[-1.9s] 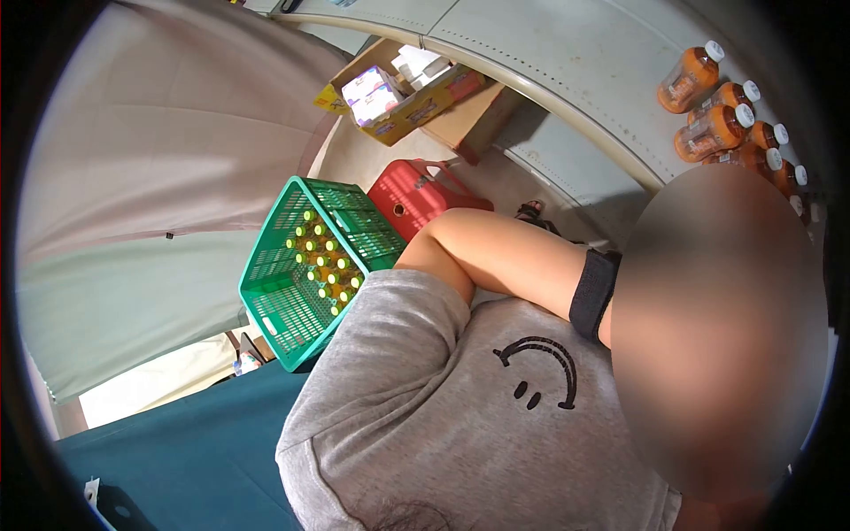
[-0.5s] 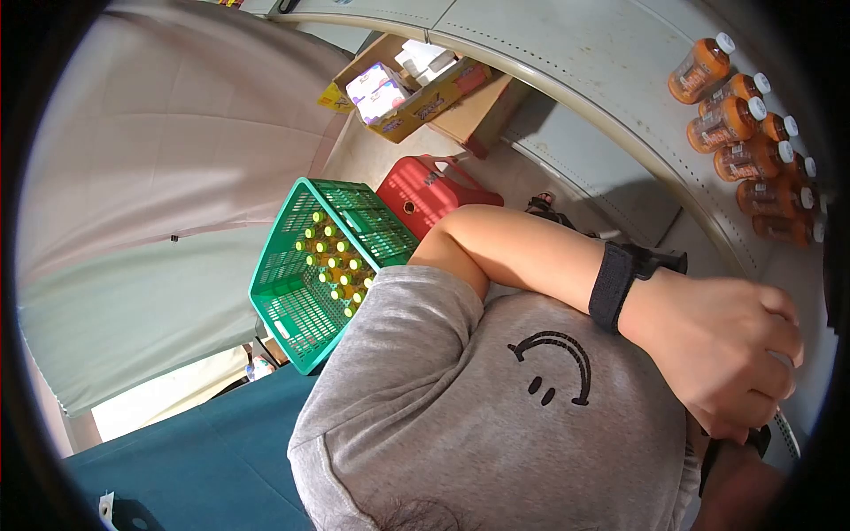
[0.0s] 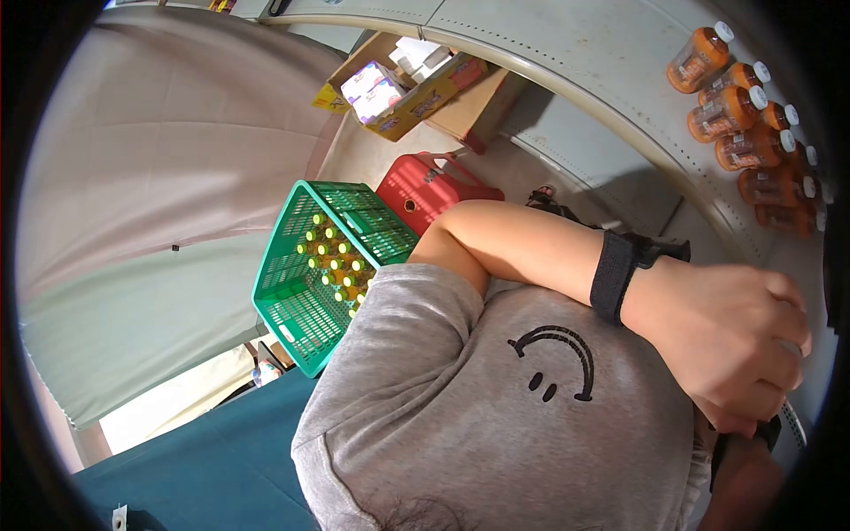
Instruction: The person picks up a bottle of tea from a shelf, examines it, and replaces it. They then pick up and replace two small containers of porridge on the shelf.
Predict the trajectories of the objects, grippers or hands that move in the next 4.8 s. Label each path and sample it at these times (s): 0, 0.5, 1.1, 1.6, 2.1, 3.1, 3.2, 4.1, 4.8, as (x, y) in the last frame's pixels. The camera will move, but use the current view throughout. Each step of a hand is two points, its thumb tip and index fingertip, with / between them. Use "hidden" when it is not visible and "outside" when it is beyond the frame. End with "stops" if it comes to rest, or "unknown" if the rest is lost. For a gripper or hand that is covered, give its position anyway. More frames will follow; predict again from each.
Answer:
left hand: (745, 431)/(760, 388) (750, 422)/(762, 374) (754, 415)/(762, 368) (754, 316)/(772, 292) unknown

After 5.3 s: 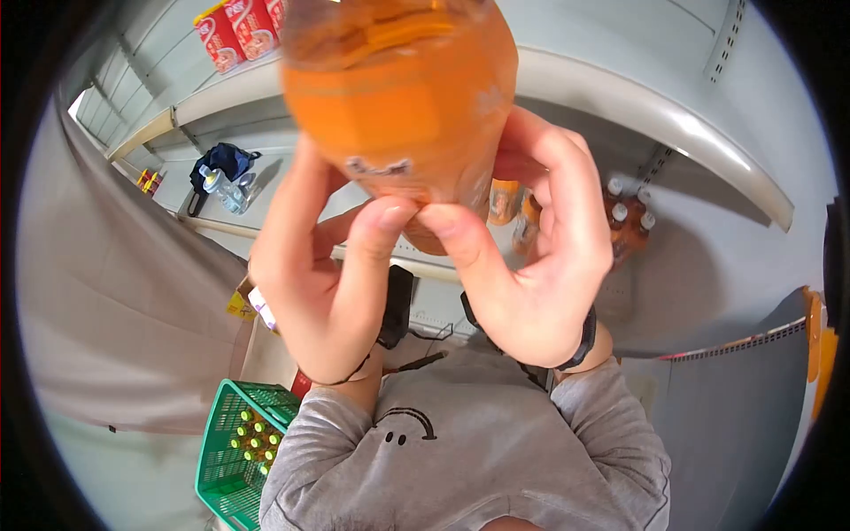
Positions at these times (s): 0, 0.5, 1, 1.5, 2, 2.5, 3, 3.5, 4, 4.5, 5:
orange tea bottle with white cap: (412, 113) (497, 227) (504, 235) (501, 230) (503, 216) stops
left hand: (398, 197)/(341, 121) (488, 243)/(474, 213) (497, 248)/(485, 226) (494, 242)/(484, 222) (497, 228)/(486, 210) (501, 224)/(487, 206) (501, 223)/(489, 206) (479, 238)/(478, 235) (447, 258)/(448, 256) (431, 262)/(433, 259) (449, 272)/(449, 266)
right hand: (438, 205)/(500, 108) (494, 253)/(515, 231) (502, 251)/(513, 238) (500, 246)/(511, 232) (506, 233)/(516, 221) (507, 228)/(519, 215) (503, 238)/(511, 230) (503, 262)/(497, 259) (458, 265)/(455, 263) (444, 265)/(440, 262) (466, 273)/(460, 270)

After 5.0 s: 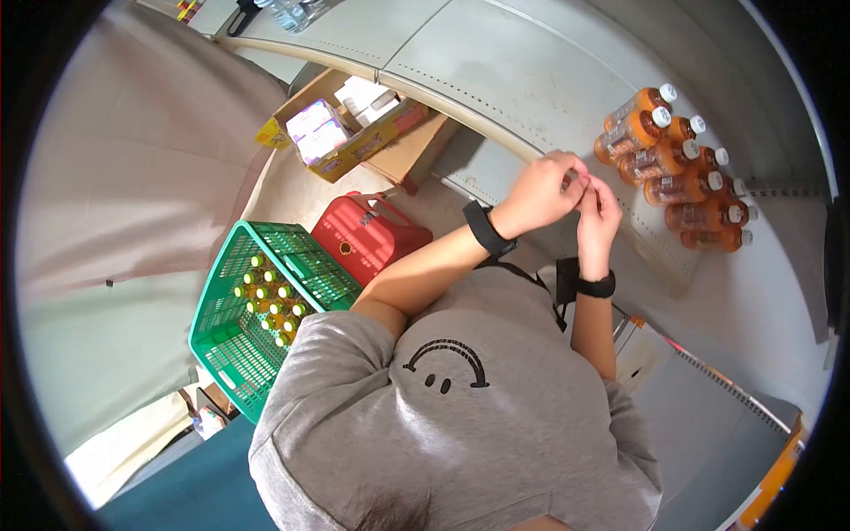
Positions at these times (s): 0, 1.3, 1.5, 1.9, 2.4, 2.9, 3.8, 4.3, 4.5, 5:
left hand: (581, 179)/(581, 171) (655, 384)/(651, 352) (629, 378)/(619, 346) (635, 374)/(630, 344) (645, 320)/(651, 294) (616, 175)/(652, 145) unknown
right hand: (588, 185)/(581, 177) (751, 363)/(780, 320) (746, 379)/(780, 338) (731, 452)/(774, 435) unknown

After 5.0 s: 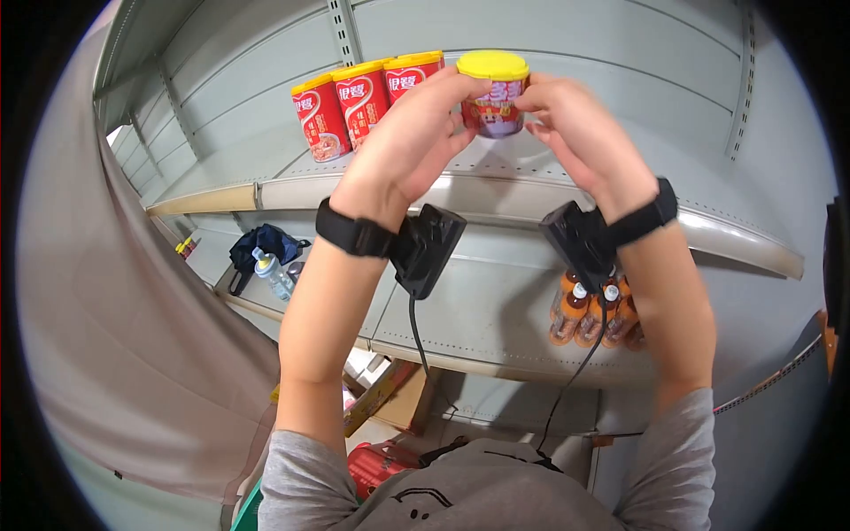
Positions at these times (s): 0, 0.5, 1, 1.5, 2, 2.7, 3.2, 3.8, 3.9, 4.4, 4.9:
small porridge cup with yellow lid: (493, 94) (535, 255) (534, 325) (526, 340) (527, 345) (529, 345) (529, 337) (531, 305) (530, 302) (531, 296) (532, 295)
left hand: (484, 80)/(490, 70) (491, 359)/(468, 247) (518, 352)/(519, 314) (516, 358)/(516, 332) (517, 360)/(517, 337) (518, 365)/(514, 352) (523, 353)/(522, 339) (530, 325)/(533, 310) (532, 321)/(534, 308) stops
right hand: (514, 102)/(502, 92) (583, 347)/(590, 259) (547, 350)/(553, 323) (534, 355)/(540, 338) (536, 363)/(541, 345) (536, 371)/(539, 356) (531, 357)/(532, 341) (531, 322)/(531, 310) (532, 319)/(532, 306) (533, 312)/(529, 302) (530, 312)/(529, 302)

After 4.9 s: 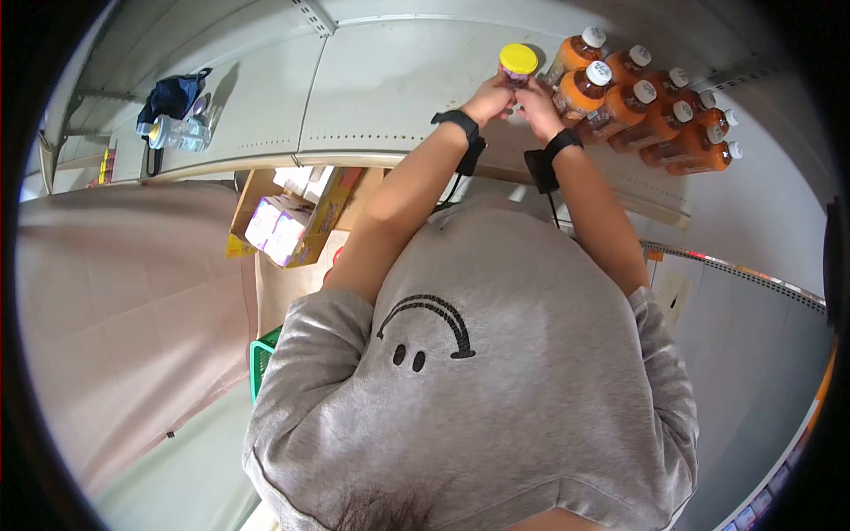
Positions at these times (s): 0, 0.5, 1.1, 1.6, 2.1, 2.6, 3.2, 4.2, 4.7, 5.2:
left hand: (517, 94)/(522, 76) (487, 110)/(496, 103) (472, 145)/(480, 141) (466, 158)/(472, 151) (462, 154)/(469, 152) (471, 165)/(476, 164) (459, 162)/(466, 153) unknown
right hand: (513, 89)/(511, 74) (514, 125)/(511, 126) (457, 245)/(471, 242) (433, 304)/(395, 234) (445, 312)/(404, 233) (446, 307)/(410, 212) (482, 227)/(506, 229) unknown

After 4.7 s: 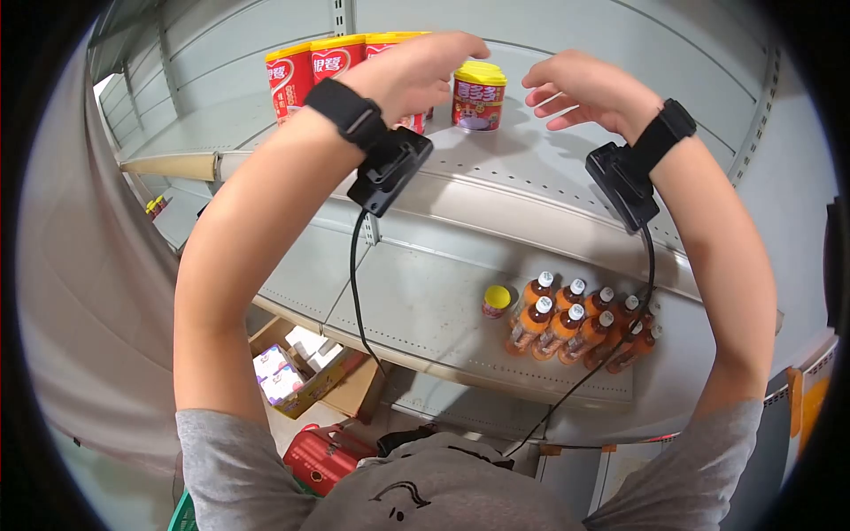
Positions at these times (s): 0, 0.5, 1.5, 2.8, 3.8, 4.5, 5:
small porridge cup with yellow lid: (478, 98) (472, 100) (552, 29) (498, 334) (479, 345) (480, 348) (484, 339)
left hand: (478, 61)/(458, 66) (508, 59)/(494, 57) outside (467, 359)/(454, 305) (464, 357)/(465, 331) (464, 361)/(469, 352) (472, 353)/(478, 343)
right hand: (525, 82)/(530, 89) (499, 93)/(509, 88) (569, 33)/(561, 42) (508, 368)/(524, 327) (488, 366)/(494, 345) (485, 374)/(491, 355) (485, 365)/(495, 345)

